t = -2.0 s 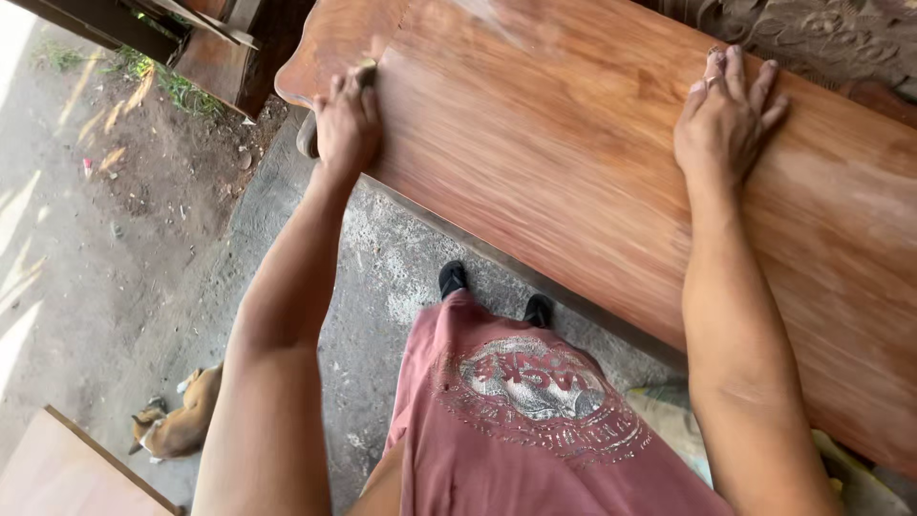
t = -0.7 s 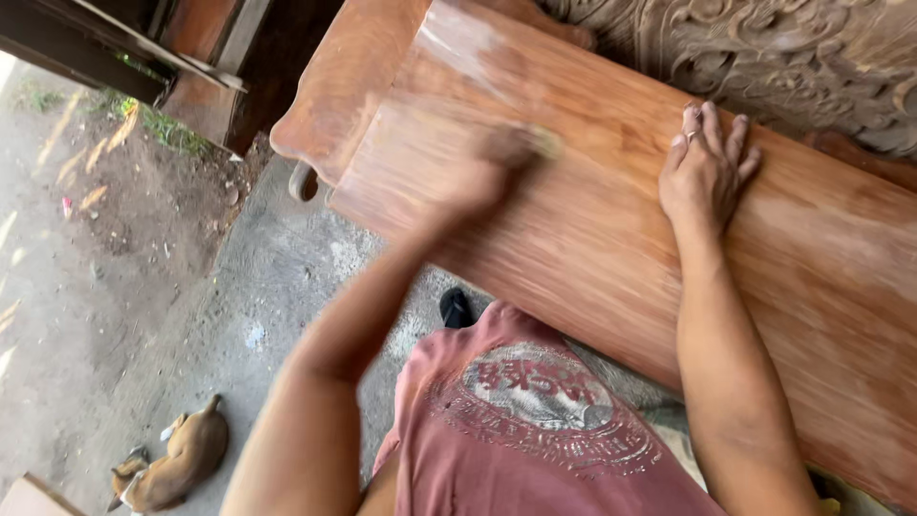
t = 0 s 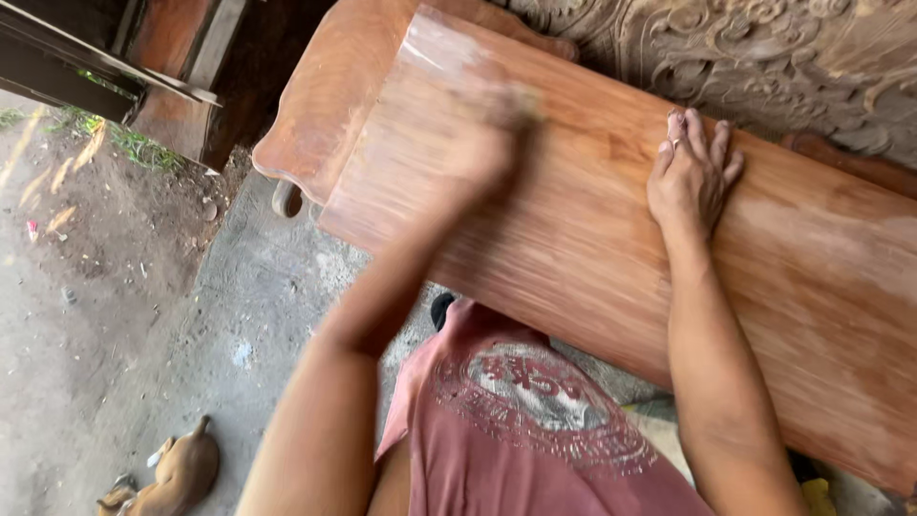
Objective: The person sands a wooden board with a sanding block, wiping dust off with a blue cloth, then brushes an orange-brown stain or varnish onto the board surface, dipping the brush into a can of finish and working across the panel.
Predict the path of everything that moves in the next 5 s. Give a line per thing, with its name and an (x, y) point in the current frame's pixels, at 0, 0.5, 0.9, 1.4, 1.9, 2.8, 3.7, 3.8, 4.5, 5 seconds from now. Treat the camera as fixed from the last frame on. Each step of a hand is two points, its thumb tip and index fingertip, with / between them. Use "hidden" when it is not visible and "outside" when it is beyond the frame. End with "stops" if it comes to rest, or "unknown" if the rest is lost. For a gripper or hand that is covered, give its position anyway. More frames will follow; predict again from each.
yellow and dark grey sanding pad: (521, 102) (598, 131) (556, 64) (417, 50) (417, 142) (519, 270) (644, 317) (506, 237) (627, 254) (607, 310)
left hand: (512, 137)/(528, 98) (564, 151)/(580, 123) (551, 90)/(553, 64) (435, 67)/(426, 50) (427, 172)/(430, 133) (500, 259)/(507, 263) (600, 160)/(627, 138) (556, 134)/(572, 112) (478, 121)/(459, 78) (476, 123)/(459, 81)
right hand: (664, 143)/(674, 109) (662, 147)/(671, 114) (656, 151)/(668, 117) (655, 150)/(664, 117) (650, 146)/(659, 113) (582, 258)/(614, 217) (616, 311)/(631, 285) (523, 273)/(528, 245) (612, 265)/(602, 227) (602, 325)/(596, 285)

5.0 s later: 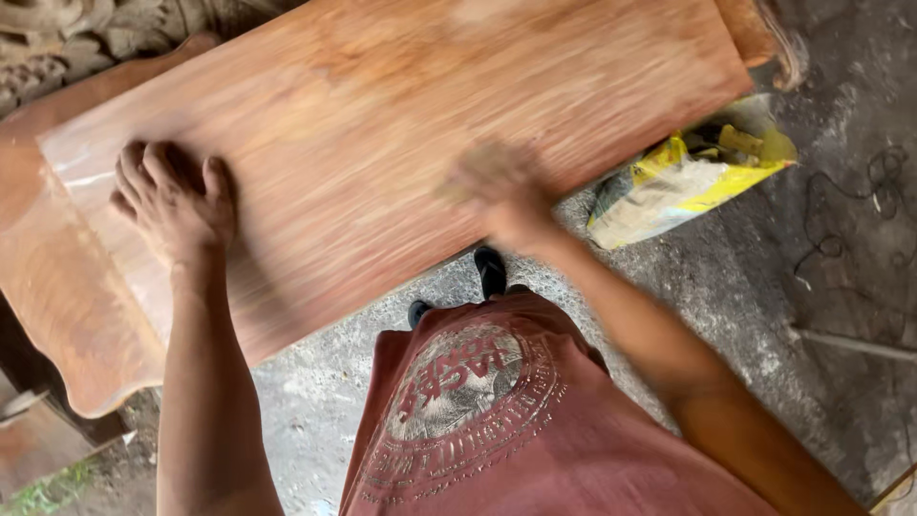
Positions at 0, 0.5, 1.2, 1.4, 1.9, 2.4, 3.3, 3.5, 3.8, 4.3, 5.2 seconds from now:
yellow and dark grey sanding pad: (473, 175) (462, 162) (813, 18) (556, 64) (538, 25) (591, 4) outside outside outside (335, 30) (433, 25)
left hand: (219, 160)/(163, 146) (300, 125)/(235, 103) (306, 110)/(247, 85) (303, 110)/(249, 85) (303, 108)/(251, 87) (304, 104)/(251, 84) (268, 106)/(209, 95) (262, 114)/(224, 101) (228, 123)/(211, 114) (239, 119)/(225, 115) (237, 129)/(227, 129)
right hand: (484, 188)/(446, 167) (499, 171)/(474, 145) (738, 34)/(736, 15) (538, 96)/(532, 67) (515, 43)/(505, 10) (555, 28)/outside (473, 1)/outside outside (400, 8)/outside (350, 29)/(326, 4) outside

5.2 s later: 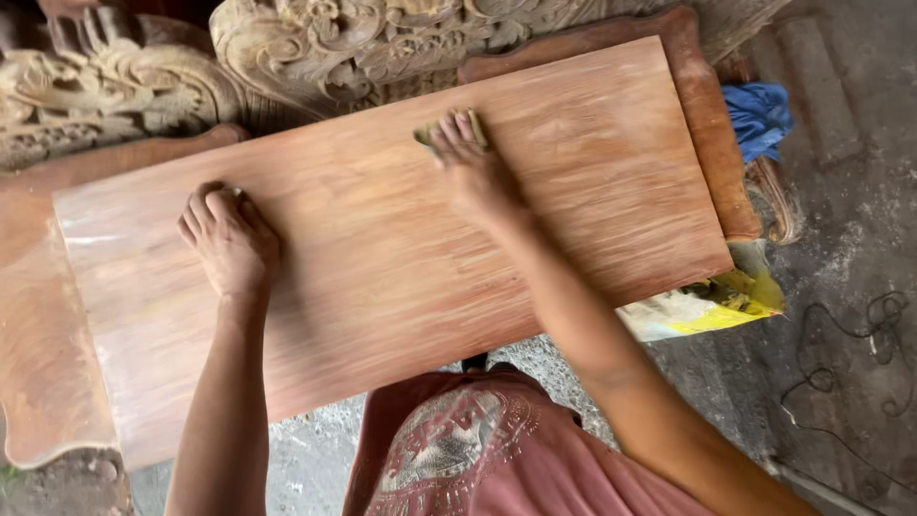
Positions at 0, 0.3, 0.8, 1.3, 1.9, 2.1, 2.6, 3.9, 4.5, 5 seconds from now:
yellow and dark grey sanding pad: (450, 135) (542, 117) (539, 157) (669, 124) (557, 189) (605, 180) (499, 253) (668, 285) (372, 383) (453, 363)
left hand: (244, 201)/(235, 200) (239, 198)/(229, 200) (240, 199)/(231, 201) (242, 198)/(233, 197) (238, 201)/(230, 197) (238, 201)/(231, 199) (239, 204)/(231, 200) (280, 312)/(244, 286) (361, 390)/(378, 391) (453, 395)/(454, 360)
right hand: (512, 108)/(512, 82) (522, 137)/(530, 102) (559, 156)/(551, 131) (628, 127)/(631, 111) (560, 205)/(551, 180) (576, 195)/(587, 172) (548, 246)/(550, 217) (609, 296)/(611, 270) (375, 387)/(376, 362) (455, 334)/(459, 330)

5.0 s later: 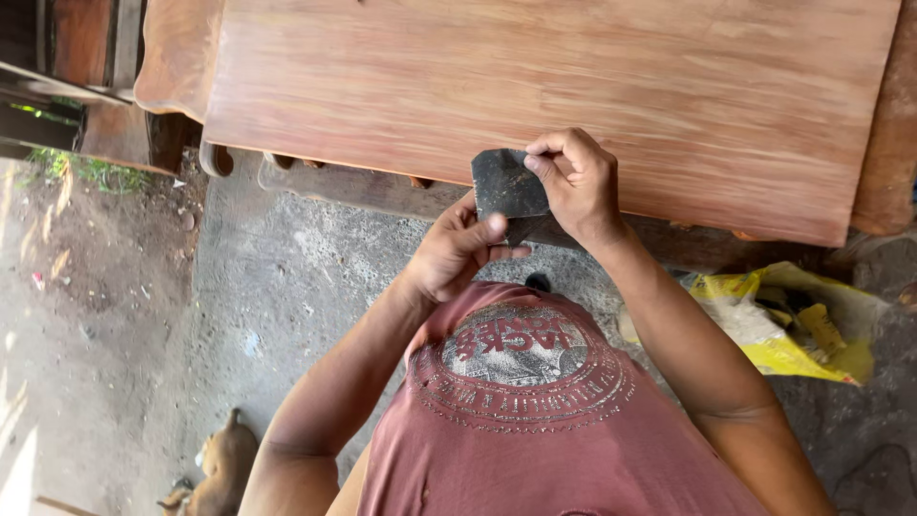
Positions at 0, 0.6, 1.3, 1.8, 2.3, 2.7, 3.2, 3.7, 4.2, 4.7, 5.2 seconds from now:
yellow and dark grey sanding pad: (509, 183) (520, 186) (660, 168) (589, 145) (603, 142) (650, 181) (507, 159) (418, 137) (432, 122) (368, 95) (313, 67)
left hand: (495, 208)/(510, 189) (490, 201)/(505, 172) (637, 209)/(663, 174) (555, 180)/(587, 143) (548, 181)/(592, 144) (567, 201)/(597, 167) (508, 186)/(519, 141) (422, 147)/(421, 113) (425, 146)/(423, 104) (369, 116)/(372, 78) (336, 88)/(337, 39)
right hand: (525, 156)/(531, 150) (555, 174)/(570, 176) (683, 61)/(715, 9) (684, 61)/(709, 21) unknown

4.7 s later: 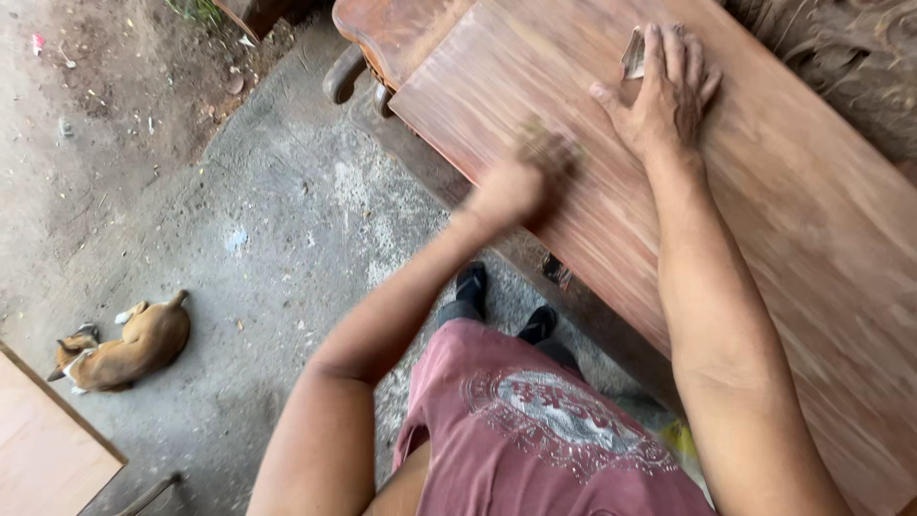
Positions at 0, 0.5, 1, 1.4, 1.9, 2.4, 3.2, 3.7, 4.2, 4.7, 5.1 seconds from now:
yellow and dark grey sanding pad: (547, 143) (521, 92) (448, 15) (501, 46) (637, 141) (564, 28) (630, 46) (714, 130) (800, 215) (886, 301) (670, 31)
folded reddish sandpaper piece: (633, 54) (764, 128) (761, 134) (764, 132) (766, 134) (764, 140) (767, 140) (765, 143) (786, 130) outside outside
left hand: (535, 162)/(562, 131) (528, 123)/(561, 83) (495, 57)/(490, 21) (525, 64)/(527, 26) (612, 145)/(636, 117) (571, 52)/(587, 14) (613, 50)/(636, 10) outside unknown
right hand: (598, 88)/(650, 20) (712, 159)/(770, 111) (716, 151)/(770, 110) (717, 150)/(770, 112) (722, 156)/(771, 119) (723, 156)/(774, 118) (726, 159)/(774, 121) (725, 161)/(774, 124) (753, 150)/(777, 118) outside outside

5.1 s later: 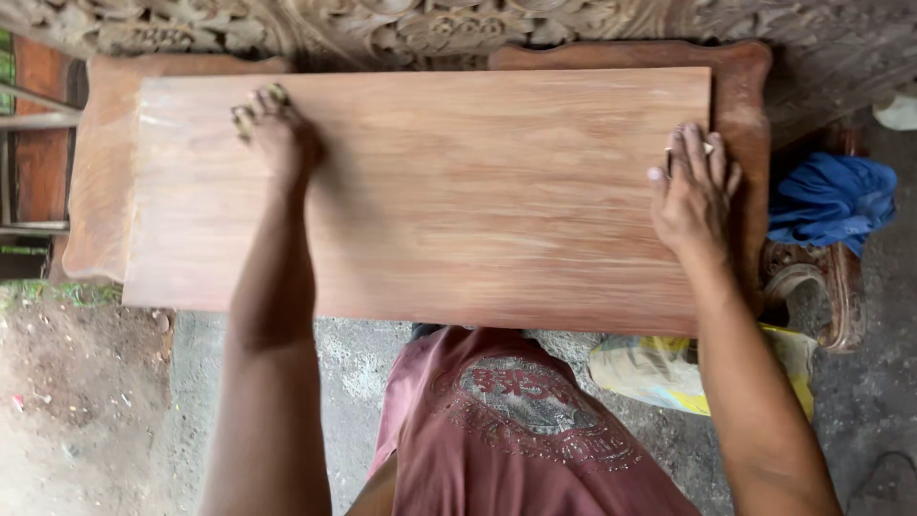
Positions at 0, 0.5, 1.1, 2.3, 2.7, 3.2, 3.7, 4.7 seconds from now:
yellow and dark grey sanding pad: (264, 109) (631, 151) (567, 227) (352, 155) (353, 156) (348, 154) (345, 153) (287, 125)
folded reddish sandpaper piece: (676, 152) (740, 176) (662, 210) (578, 216) (524, 197) (433, 194) (646, 252) (683, 239)
left hand: (312, 95)/(285, 49) (611, 185)/(656, 145) (543, 245)/(564, 222) (370, 183)/(378, 155) (370, 183)/(378, 154) (365, 182)/(375, 154) (360, 180)/(371, 153) (343, 135)/(348, 96)
right hand: (653, 166)/(677, 129) (714, 183)/(737, 147) (650, 229)/(655, 220) (535, 204)/(540, 186) (512, 193)/(507, 177) (467, 207)/(474, 192) (593, 235)/(597, 209) (652, 231)/(670, 206)

